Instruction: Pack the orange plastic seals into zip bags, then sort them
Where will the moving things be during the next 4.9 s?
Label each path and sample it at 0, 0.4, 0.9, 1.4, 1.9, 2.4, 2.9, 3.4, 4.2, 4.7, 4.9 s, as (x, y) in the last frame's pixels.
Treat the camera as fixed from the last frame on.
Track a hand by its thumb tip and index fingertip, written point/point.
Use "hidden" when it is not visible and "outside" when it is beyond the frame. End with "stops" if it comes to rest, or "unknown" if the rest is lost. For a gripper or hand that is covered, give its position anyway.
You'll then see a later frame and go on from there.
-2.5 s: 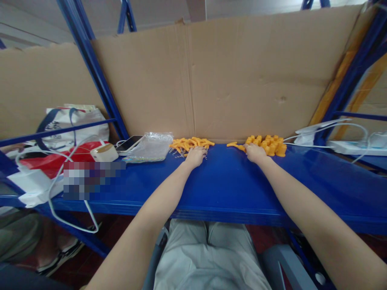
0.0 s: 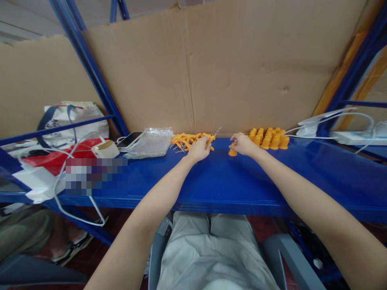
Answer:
orange T-handle corkscrew: (212, 139) (209, 138) (209, 145) (209, 145) stops
orange plastic sleeve: (233, 149) (231, 147) (229, 148) (230, 146) (224, 147) (225, 145) stops
right hand: (230, 145)/(228, 142) (228, 153)/(230, 151) (232, 150)/(228, 148) (229, 149)/(225, 147) (224, 149)/(216, 143) (224, 148)/(220, 140) (225, 142)/(225, 145) (226, 146)/(225, 142) (224, 145)/(226, 143) (225, 135)/(227, 141) (228, 134)/(227, 142)

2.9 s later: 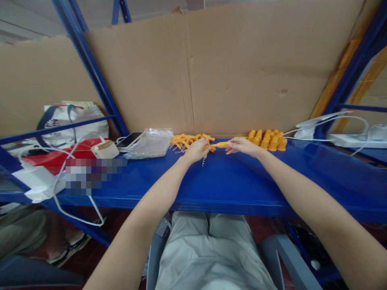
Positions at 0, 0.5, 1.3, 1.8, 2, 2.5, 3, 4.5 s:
right hand: (224, 143)/(224, 146) (225, 147)/(225, 143) (223, 146)/(226, 144) (224, 137)/(226, 142) (227, 136)/(226, 144) (230, 136)/(226, 145) (222, 141)/(224, 144) (224, 146)/(226, 146)

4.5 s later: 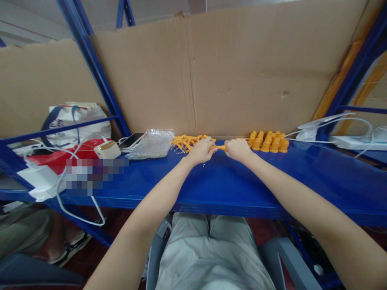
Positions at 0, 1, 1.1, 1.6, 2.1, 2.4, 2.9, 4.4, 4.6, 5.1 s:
orange T-handle corkscrew: (215, 147) (216, 146) (216, 146) (218, 147) (219, 147) (219, 147) (215, 148) (209, 139) (220, 130) (231, 141)
orange plastic sleeve: (225, 147) (227, 146) (227, 145) (228, 148) (229, 148) (230, 149) (227, 148) (219, 143) (232, 135) (240, 141)
left hand: (215, 148)/(214, 150) (218, 146)/(216, 148) (219, 146)/(217, 147) (220, 147)/(218, 148) (220, 147)/(219, 149) (221, 147)/(219, 149) (215, 148)/(214, 150) (207, 141)/(209, 140) (204, 139)/(208, 135) (205, 145)/(210, 146)
right hand: (225, 147)/(227, 147) (227, 146)/(229, 146) (227, 146)/(229, 146) (228, 150)/(229, 152) (230, 153)/(232, 156) (232, 154)/(233, 159) (226, 153)/(226, 152) (221, 147)/(218, 139) (232, 141)/(233, 135) (238, 145)/(244, 145)

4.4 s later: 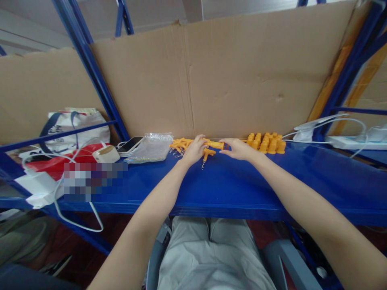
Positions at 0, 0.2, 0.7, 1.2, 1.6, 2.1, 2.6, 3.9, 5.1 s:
orange T-handle corkscrew: (207, 142) (218, 133) (229, 143) (230, 143) (230, 143) (230, 143) (230, 143) (230, 143) hidden
orange plastic sleeve: (218, 145) (230, 138) (238, 143) (239, 142) (239, 142) (239, 142) (239, 142) (239, 142) hidden
orange T-handle corkscrew: (207, 154) (207, 154) (207, 154) (207, 154) (208, 156) (213, 159) (212, 157) (211, 150) (211, 148)
orange plastic sleeve: hidden hidden hidden hidden hidden hidden (247, 143) (231, 152) (227, 147)
left hand: (205, 144)/(208, 143) (203, 142)/(206, 137) (204, 147)/(209, 148) (205, 151)/(209, 153) (204, 157)/(213, 151) (210, 159)/(213, 159) (210, 158)/(211, 154) (210, 152)/(210, 150) (209, 149)/(210, 145)
right hand: (220, 150)/(216, 141) (230, 143)/(231, 137) (236, 147)/(242, 147) (234, 149)/(238, 146) (234, 148)/(238, 144) (234, 149)/(238, 143) (245, 139)/(247, 138) (230, 157)/(231, 153) (225, 151)/(221, 147)

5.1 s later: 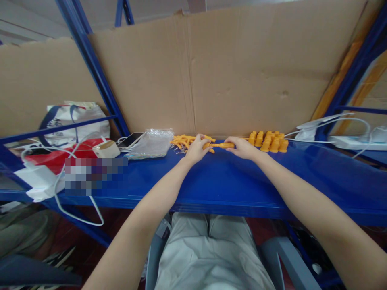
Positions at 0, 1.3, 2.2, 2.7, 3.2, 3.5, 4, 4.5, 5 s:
right hand: (226, 148)/(222, 145) (227, 143)/(226, 144) (226, 138)/(227, 150) (224, 140)/(228, 150) (224, 144)/(226, 146) (224, 140)/(228, 149) (224, 145)/(225, 145) (224, 140)/(226, 148) (230, 132)/(231, 136)

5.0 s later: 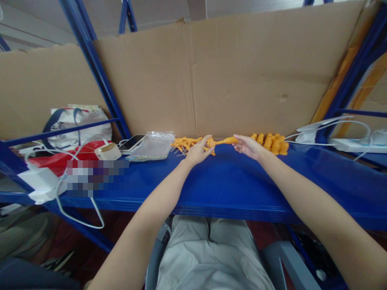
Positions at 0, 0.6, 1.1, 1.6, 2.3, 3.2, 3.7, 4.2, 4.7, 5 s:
orange T-handle corkscrew: (213, 143) (229, 141) stops
orange plastic sleeve: (230, 140) (238, 142) (239, 141) (239, 141) (239, 141) (239, 141) (239, 141) (239, 141) (239, 141) hidden
orange T-handle corkscrew: (212, 153) (212, 153) (209, 152) (209, 151) (209, 162) (213, 157) (214, 152) stops
orange plastic sleeve: hidden hidden hidden hidden (251, 144) (250, 152) (238, 154) (230, 151) (232, 149) (227, 149)
left hand: (211, 148)/(211, 138) (206, 155)/(212, 152) (206, 155)/(212, 151) (205, 154)/(213, 149) (206, 156)/(212, 157) (208, 159)/(209, 158) (208, 156)/(209, 154) (209, 155)/(210, 152) (207, 155)/(207, 151) (209, 154)/(209, 149)
right hand: (231, 135)/(232, 139) (234, 145)/(237, 142) (236, 148)/(239, 143) (236, 153)/(234, 147) (251, 145)/(247, 137) (248, 139)/(248, 140) (234, 158)/(234, 150) (233, 155)/(229, 147) (236, 151)/(231, 148) (228, 152)/(222, 149)

